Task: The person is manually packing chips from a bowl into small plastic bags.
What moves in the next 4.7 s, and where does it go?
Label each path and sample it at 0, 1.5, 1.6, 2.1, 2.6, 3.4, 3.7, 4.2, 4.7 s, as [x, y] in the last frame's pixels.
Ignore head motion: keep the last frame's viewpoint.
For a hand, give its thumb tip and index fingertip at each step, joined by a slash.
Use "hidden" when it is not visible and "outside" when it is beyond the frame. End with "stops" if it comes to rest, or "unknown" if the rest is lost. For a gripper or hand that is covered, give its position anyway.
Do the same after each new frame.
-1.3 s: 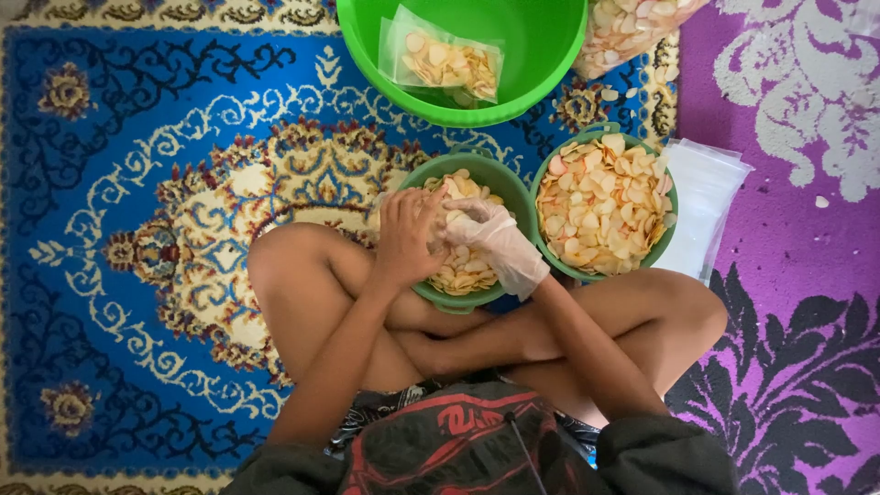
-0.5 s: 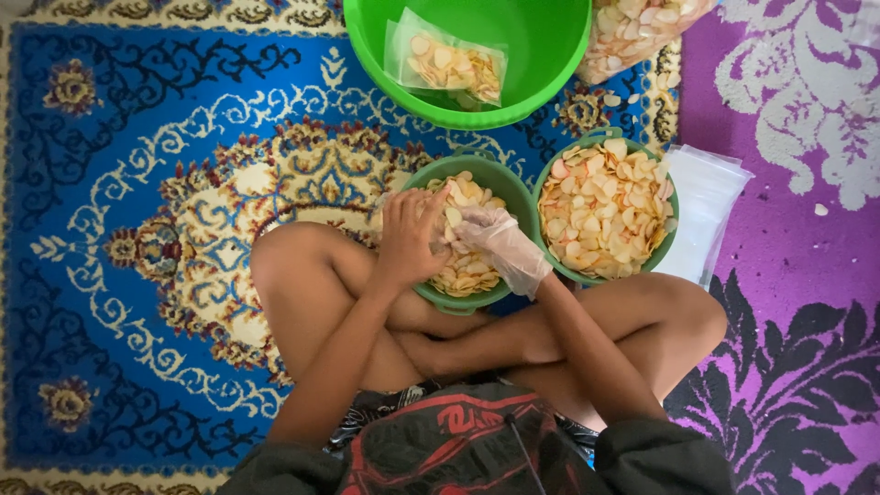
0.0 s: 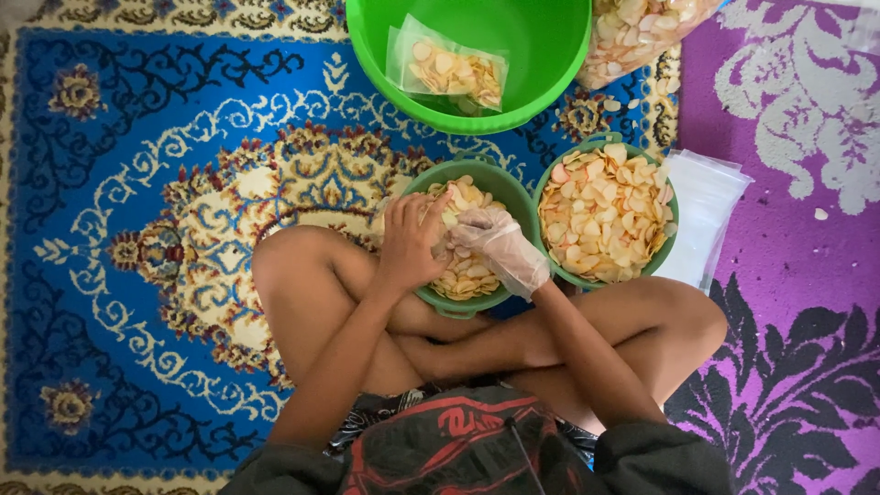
small clear plastic bag of chips: [406, 220] [405, 220] [406, 220] [405, 220] [404, 219] [386, 224] [378, 227] [386, 213] [387, 211]
left hand: [448, 245]/[452, 193] [448, 245]/[453, 191] [449, 243]/[453, 192] [451, 245]/[452, 192] [447, 243]/[452, 191] [422, 230]/[376, 185] [417, 238]/[356, 190] [417, 221]/[360, 164] [419, 221]/[367, 163]
right hand: [458, 230]/[462, 216] [458, 237]/[453, 217] [454, 233]/[449, 217] [455, 232]/[442, 208] [455, 237]/[446, 215] [461, 216]/[459, 211] [457, 235]/[459, 202] [454, 247]/[461, 190] [441, 260]/[448, 241]

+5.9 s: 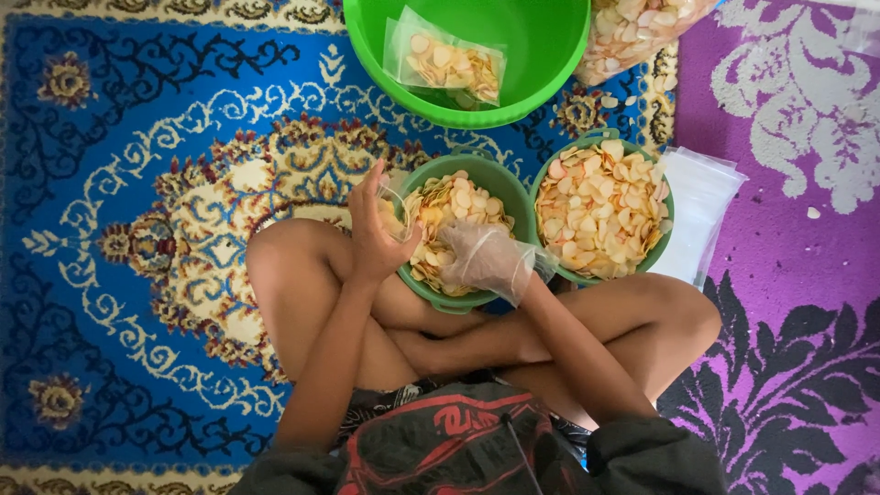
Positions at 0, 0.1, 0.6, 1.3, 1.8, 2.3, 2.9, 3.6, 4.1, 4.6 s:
right hand: [439, 273]/[452, 249] [436, 273]/[453, 251] [438, 270]/[444, 255] [479, 268]/[484, 257] [497, 279]/[500, 271] [451, 270]/[456, 264] [446, 267]/[452, 265] [438, 234]/[450, 226] [475, 209]/[475, 216] [468, 203]/[470, 202]

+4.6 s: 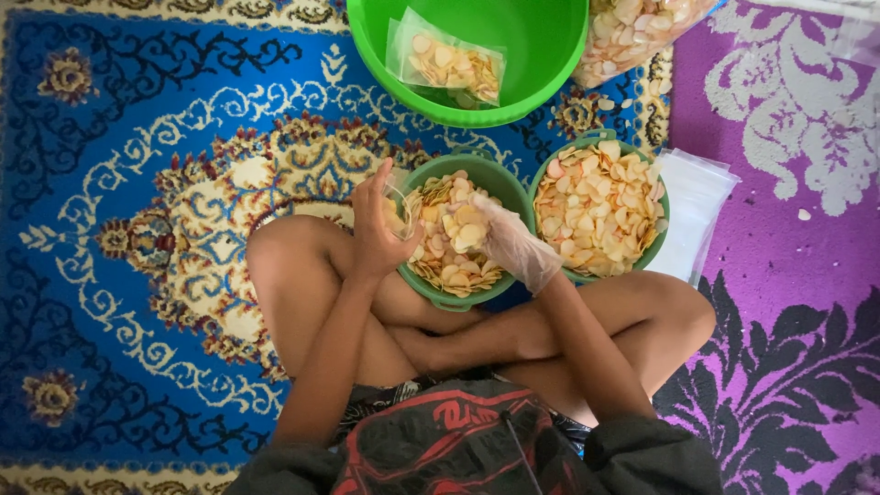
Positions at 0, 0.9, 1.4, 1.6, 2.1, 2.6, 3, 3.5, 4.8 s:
small clear plastic bag of chips: [396, 208] [405, 213] [402, 207] [390, 210] [380, 214] stops
handful of round pale chips: [467, 227] [464, 232] [465, 232] [464, 236] [463, 239] [464, 240] [459, 244] [459, 245] [452, 237]
left hand: [426, 219]/[390, 159] [431, 227]/[404, 168] [438, 239]/[432, 177] [438, 253]/[442, 190] [440, 244]/[449, 190] [438, 249]/[450, 191] [436, 248]/[457, 196] [438, 249]/[454, 194] [439, 244]/[448, 192]
right hand: [465, 202]/[467, 201] [451, 253]/[454, 204] [465, 239]/[470, 213] [461, 233]/[466, 217] [481, 247]/[464, 230] [478, 248]/[465, 229] [473, 243]/[458, 230] [469, 237]/[451, 231] [458, 234]/[452, 218]

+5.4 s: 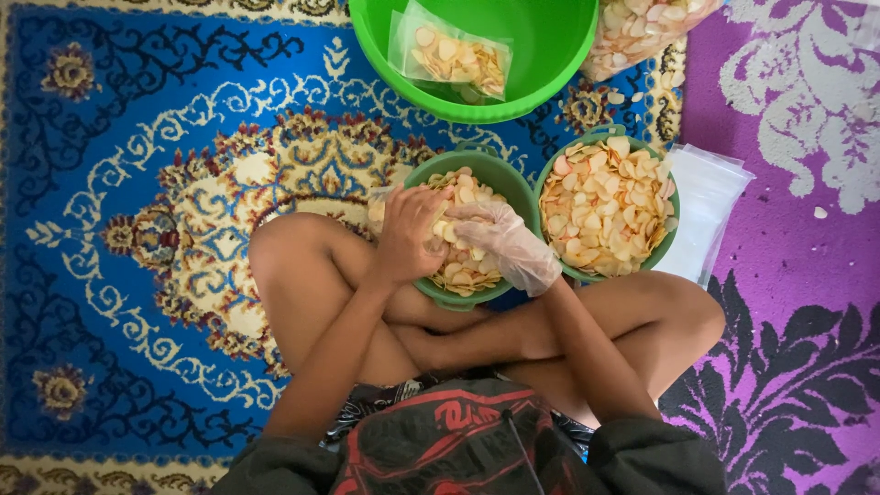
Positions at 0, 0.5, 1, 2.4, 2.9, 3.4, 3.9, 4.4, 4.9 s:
right hand: [455, 231]/[449, 207] [457, 238]/[450, 212] [461, 235]/[453, 213] [482, 236]/[455, 224] [466, 235]/[449, 196] [478, 237]/[452, 204] [470, 256]/[460, 237] [466, 245]/[457, 220] [462, 249]/[465, 226]

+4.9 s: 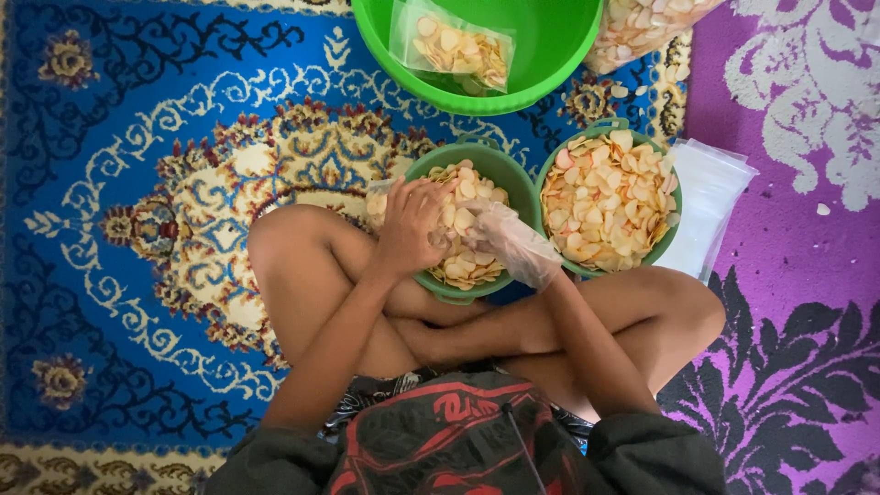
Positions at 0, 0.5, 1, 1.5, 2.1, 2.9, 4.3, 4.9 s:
small clear plastic bag of chips: [384, 203] [384, 203] [384, 203] [385, 204] [385, 204] [384, 202] [384, 204] [423, 211]
handful of round pale chips: [459, 217] [455, 220] [455, 221] [452, 220] [443, 218] [441, 219] [439, 217] hidden
left hand: [463, 228]/[457, 180] [460, 230]/[458, 181] [454, 230]/[456, 180] [457, 228]/[458, 179] [450, 233]/[456, 180] [450, 235]/[459, 178] [454, 231]/[456, 180] [446, 218]/[430, 167]
right hand: [465, 245]/[468, 221] [465, 242]/[458, 215] [468, 228]/[460, 213] [470, 235]/[450, 205] [460, 219]/[449, 212] [457, 221]/[447, 204] [457, 232]/[444, 207] [453, 205]/[452, 192]

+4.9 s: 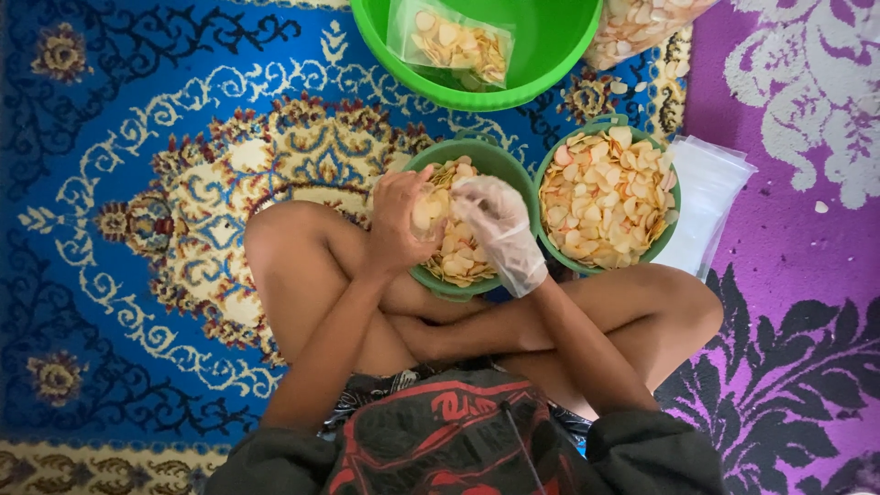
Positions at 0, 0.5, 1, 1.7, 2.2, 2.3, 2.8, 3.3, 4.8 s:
small clear plastic bag of chips: [424, 210] [370, 236] [421, 224] [327, 177] [392, 179] [401, 187] [412, 197] [380, 182] [372, 183]
left hand: [446, 218]/[431, 166] [416, 268]/[324, 229] [474, 256]/[371, 165] [362, 174]/[296, 160] [401, 193]/[397, 135] [408, 200]/[412, 141] [416, 215]/[431, 159] [419, 217]/[437, 162] [420, 225]/[451, 173]
right hand: [454, 205]/[453, 191] [416, 275]/[434, 186] [439, 269]/[422, 185] [456, 242]/[475, 204] [433, 234]/[456, 172] [439, 240]/[457, 174] [447, 231]/[445, 215] [460, 215]/[466, 192] [465, 234]/[456, 196]

